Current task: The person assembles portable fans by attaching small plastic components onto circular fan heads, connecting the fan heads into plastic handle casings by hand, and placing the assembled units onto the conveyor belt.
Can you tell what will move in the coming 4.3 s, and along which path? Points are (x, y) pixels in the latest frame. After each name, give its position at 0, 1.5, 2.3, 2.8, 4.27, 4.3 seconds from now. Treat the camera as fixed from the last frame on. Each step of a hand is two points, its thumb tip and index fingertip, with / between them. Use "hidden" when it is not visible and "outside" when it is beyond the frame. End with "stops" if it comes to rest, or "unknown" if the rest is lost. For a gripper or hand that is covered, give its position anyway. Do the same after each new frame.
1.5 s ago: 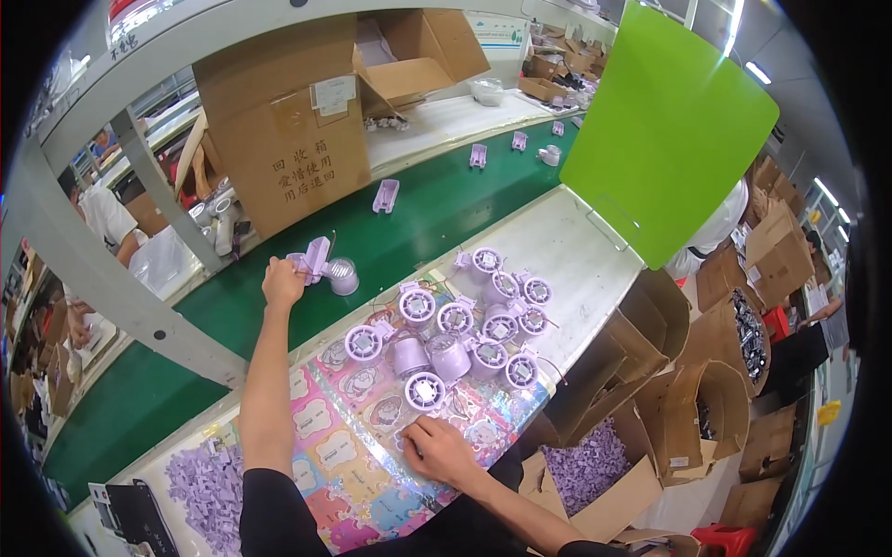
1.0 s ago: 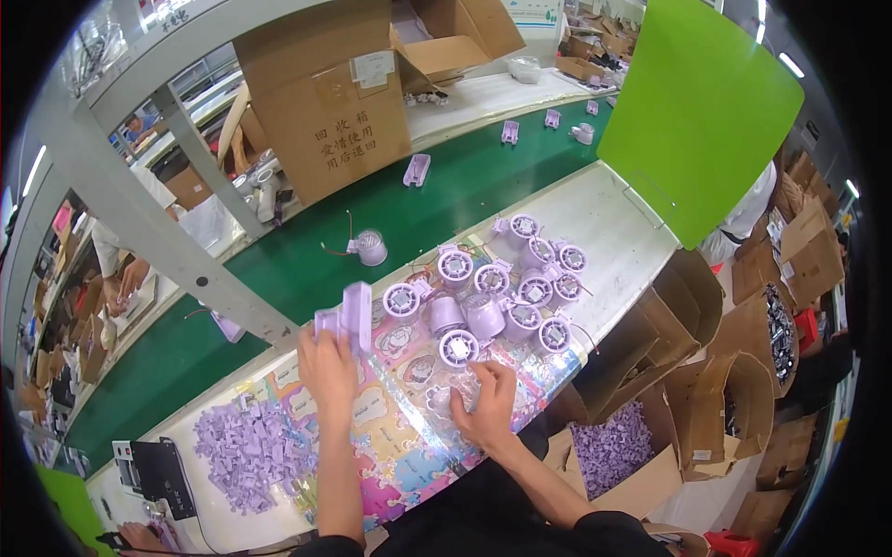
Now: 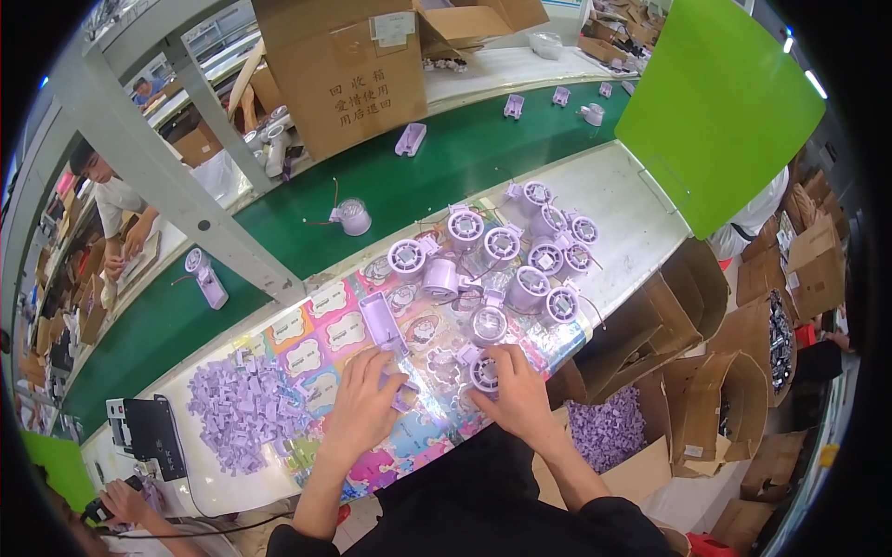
purple handle casing: (396, 390) (388, 363) (251, 280) stops
purple handle casing: (381, 323) (381, 323) (381, 323) (381, 323) (412, 360) (412, 361)
round purple fan head: (486, 373) (440, 348) (266, 218) stops
round purple fan head: (488, 324) (488, 324) (488, 324) (488, 324) (472, 375) (471, 373)
round purple fan head: (353, 217) (353, 217) (348, 253) (346, 276) (354, 400) (354, 400)
left hand: (389, 398)/(404, 373) (409, 372)/(405, 339) (313, 235)/(296, 214) (354, 278)/(339, 255) (415, 373)/(427, 329) (416, 376)/(428, 331)
right hand: (479, 393)/(486, 357) (454, 372)/(419, 356) (429, 389)/(422, 372) (432, 384)/(427, 364) (493, 335)/(462, 348) (491, 333)/(460, 347)

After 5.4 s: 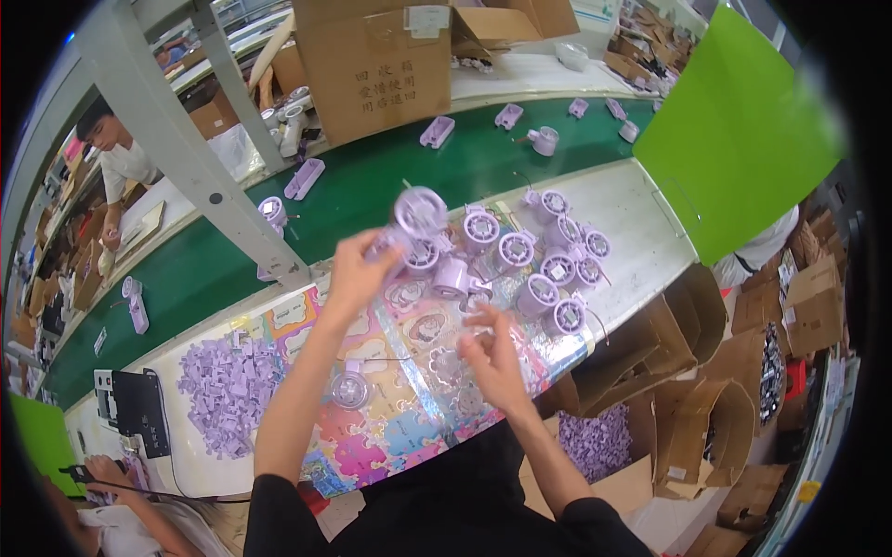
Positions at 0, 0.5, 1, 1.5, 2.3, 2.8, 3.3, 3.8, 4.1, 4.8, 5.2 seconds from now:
purple handle casing: (386, 251) (291, 231) stops
purple handle casing: (304, 178) (298, 178) (313, 140) (369, 284) (415, 339) (409, 339) (339, 231) (291, 235) stops
purple handle casing: (436, 132) (436, 132) (436, 132) (436, 132) (436, 132) (436, 132) (436, 132) (436, 132) (355, 137) (410, 265) (432, 316)
round purple fan head: (420, 213) (206, 231) stops
round purple fan head: (450, 276) (450, 276) (450, 276) (439, 309) (474, 335) (466, 335) (347, 181) (306, 192) (281, 199) stops
round purple fan head: (421, 255) (421, 255) (421, 255) (421, 255) (421, 255) (421, 255) (421, 255) (421, 255) (421, 255) (471, 348) (495, 366)
left hand: (401, 249)/(396, 237) (329, 178)/(309, 176) (315, 155)/(302, 155) (371, 315)/(374, 291) (421, 366)/(432, 318) (425, 356)/(427, 326) (347, 209)/(345, 216) (327, 185)/(301, 156) (335, 182)/(319, 158) (413, 314)/(422, 273) (408, 319)/(433, 295)
right hand: (457, 341)/(476, 305) (443, 367)/(446, 349) (451, 356)/(460, 333) (436, 323)/(447, 275) (467, 331)/(476, 310) (455, 338)/(474, 304) (446, 348)/(458, 323) (447, 354)/(453, 331) (416, 330)/(439, 287) (478, 374)/(460, 332) (476, 393)/(471, 366)

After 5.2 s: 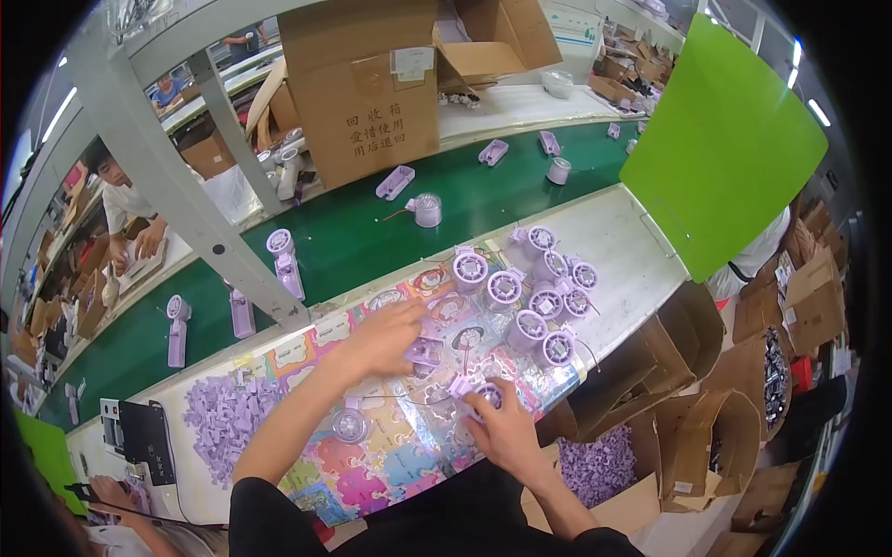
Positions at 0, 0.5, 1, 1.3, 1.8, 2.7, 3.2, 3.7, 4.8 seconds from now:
purple handle casing: (424, 354) (417, 389) (401, 362) (333, 275) (306, 263) stops
purple handle casing: (394, 182) (394, 182) (394, 182) (394, 182) (394, 182) (394, 182) (330, 199) (358, 247) (349, 389)
round purple fan head: (486, 398) (467, 392) (449, 355) (335, 228) (297, 224) stops
round purple fan head: (470, 269) (470, 269) (470, 269) (470, 269) (470, 269) (462, 275) (464, 274) (460, 272) (402, 390)
round purple fan head: (426, 210) (426, 210) (426, 210) (426, 210) (426, 210) (392, 297) (381, 313) stops
left hand: (404, 356)/(427, 332) (415, 411)/(430, 374) (417, 368)/(421, 346) (339, 255)/(333, 263) (348, 222)/(334, 193) (399, 298)/(401, 291) (329, 230)/(310, 201) (358, 284)/(344, 237) (379, 406)/(372, 366)
right hand: (471, 424)/(465, 398) (473, 413)/(443, 388) (451, 383)/(438, 353) (400, 397)/(406, 369) (415, 392)/(417, 369) (463, 295)/(467, 268) (451, 298)/(463, 275) (454, 293)/(469, 263) (433, 405)/(397, 373)

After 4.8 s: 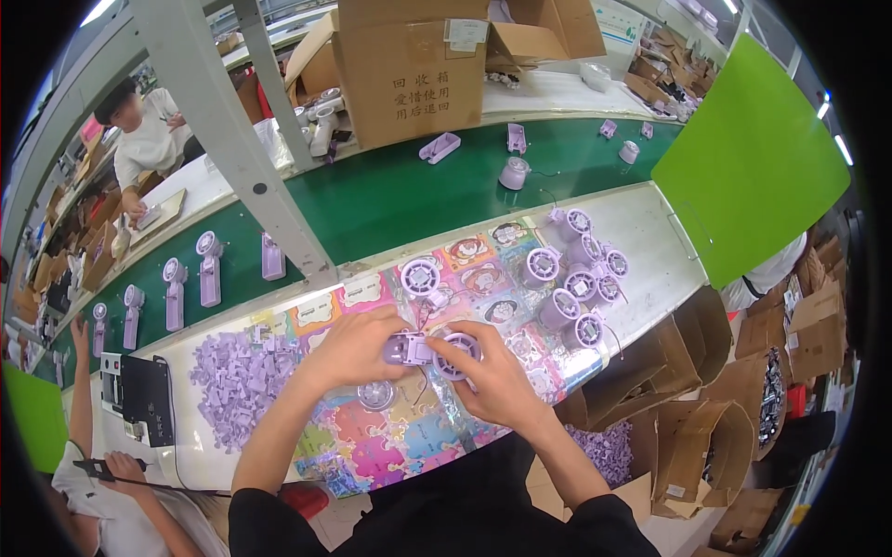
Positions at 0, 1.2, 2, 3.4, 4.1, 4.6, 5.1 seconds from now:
purple handle casing: (404, 348) (373, 221) (265, 255) stops
round purple fan head: (457, 354) (375, 176) (212, 238) stops
round purple fan head: (375, 393) (371, 395) hidden (366, 407) (368, 411) (374, 415) (394, 428)
left hand: (408, 374)/(403, 332) (370, 202)/(362, 210) (423, 411)/(414, 391) (371, 399)/(372, 383) (379, 403)/(371, 385) (387, 406)/(371, 386) (398, 413)/(391, 402)
right hand: (465, 377)/(435, 340) (380, 421)/(381, 373) (336, 360)/(324, 337) (423, 431)/(401, 420) (419, 413)/(403, 398) (413, 427)/(395, 392) (416, 406)/(411, 380)

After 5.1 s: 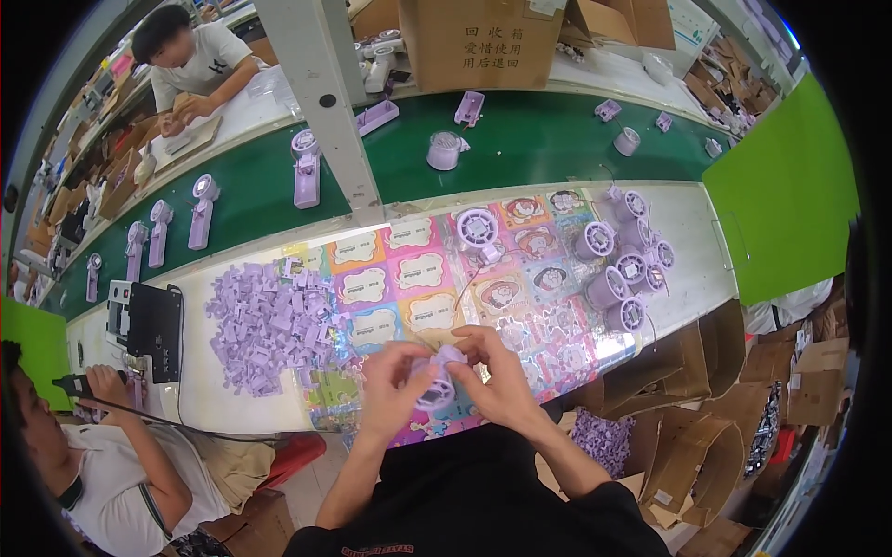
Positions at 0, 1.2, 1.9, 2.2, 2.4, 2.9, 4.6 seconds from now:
purple handle casing: (375, 117) (375, 117) (289, 172) (371, 273) (410, 289) (447, 313) (469, 347)
round purple fan head: (431, 386) (505, 360) (491, 351) (496, 347) (497, 352) (524, 347) (522, 344)
small purple plastic clip: (449, 356) (511, 330) (494, 320) (501, 320) (489, 328) (506, 330) (485, 342)
left hand: (432, 369)/(426, 357) (363, 148)/(352, 115) (300, 186)/(269, 171) (385, 288)/(348, 257) (421, 318)/(401, 279) (433, 323)/(452, 294) (482, 358)/(475, 324)
right hand: (453, 364)/(452, 336) (529, 318)/(530, 322) (510, 305)/(511, 311) (493, 345)/(512, 315) (480, 367)/(491, 328) (515, 368)/(522, 328) (528, 365)/(495, 341)

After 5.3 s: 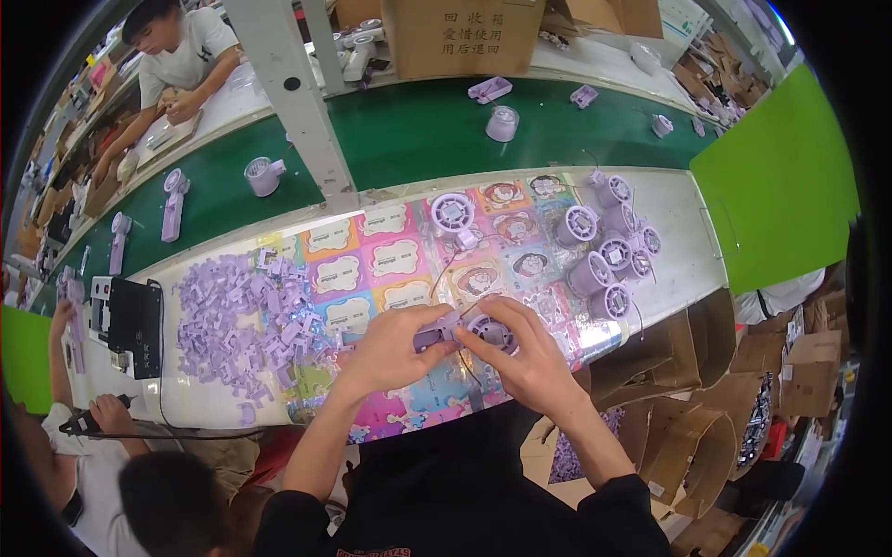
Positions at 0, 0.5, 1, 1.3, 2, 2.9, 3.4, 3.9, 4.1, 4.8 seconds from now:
purple handle casing: (433, 333) (457, 346) (481, 352) (514, 361) (512, 312) (454, 323) (230, 259) (271, 173) (249, 169) (249, 169)
round purple fan head: (491, 331) (524, 342) (553, 358) (563, 358) (568, 310) (518, 317) (184, 169) (270, 130) (251, 124) (251, 124)
small purple plastic clip: (453, 326) (486, 344) (518, 358) (531, 361) (539, 308) (482, 318) (212, 215) (270, 150) (251, 146) (251, 146)
left hand: (454, 349)/(451, 317) (467, 357)/(463, 324) (444, 356)/(458, 304) (480, 357)/(502, 322) (475, 350)/(494, 290) (456, 345)/(454, 308) (291, 259)/(288, 243) (285, 168)/(270, 179) (251, 166)/(240, 168) (207, 186)/(181, 176)
right hand: (498, 358)/(463, 332) (517, 357)/(482, 334) (516, 360)/(513, 318) (512, 371)/(516, 316) (523, 354)/(523, 292) (508, 346)/(482, 316) (465, 325)/(467, 291) (598, 553)/(610, 538) (608, 472)/(621, 460) (423, 154)/(415, 151)

